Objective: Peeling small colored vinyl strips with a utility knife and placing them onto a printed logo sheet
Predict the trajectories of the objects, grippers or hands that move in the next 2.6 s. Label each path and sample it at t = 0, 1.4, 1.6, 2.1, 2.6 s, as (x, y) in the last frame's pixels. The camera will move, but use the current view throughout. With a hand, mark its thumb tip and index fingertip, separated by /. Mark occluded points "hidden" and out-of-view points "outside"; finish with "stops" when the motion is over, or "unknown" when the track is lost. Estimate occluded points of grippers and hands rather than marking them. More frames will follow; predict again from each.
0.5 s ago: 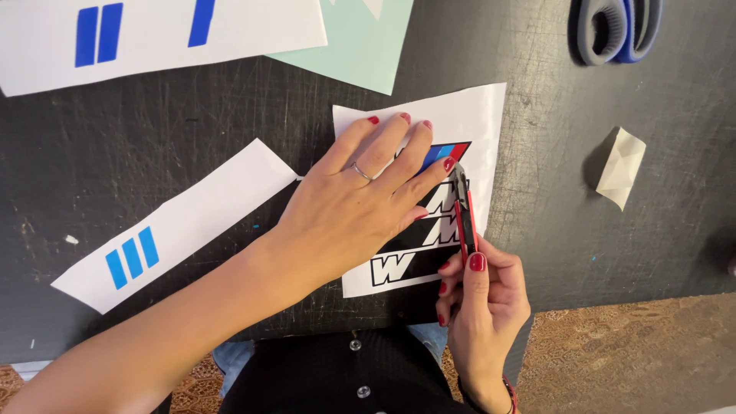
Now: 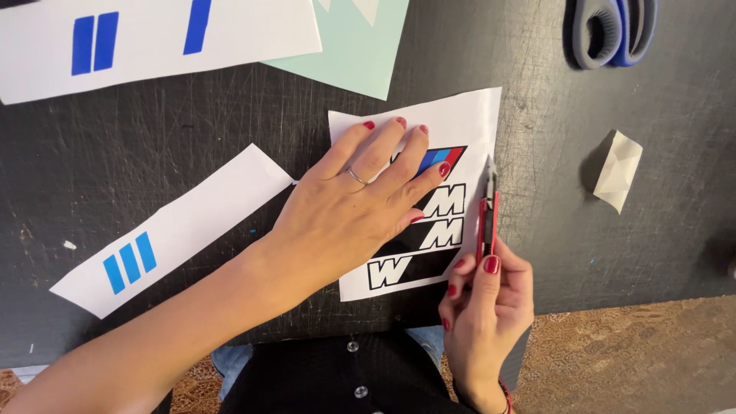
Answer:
red and black utility knife: (488, 216) (499, 176) (494, 191) (559, 199) (555, 140)
left hand: (423, 206)/(440, 158) (422, 211)/(421, 140) stops
right hand: (491, 261)/(489, 245) (475, 204)/(458, 165) (473, 219)/(441, 177) (529, 213)/(504, 211) (532, 179)/(501, 151)

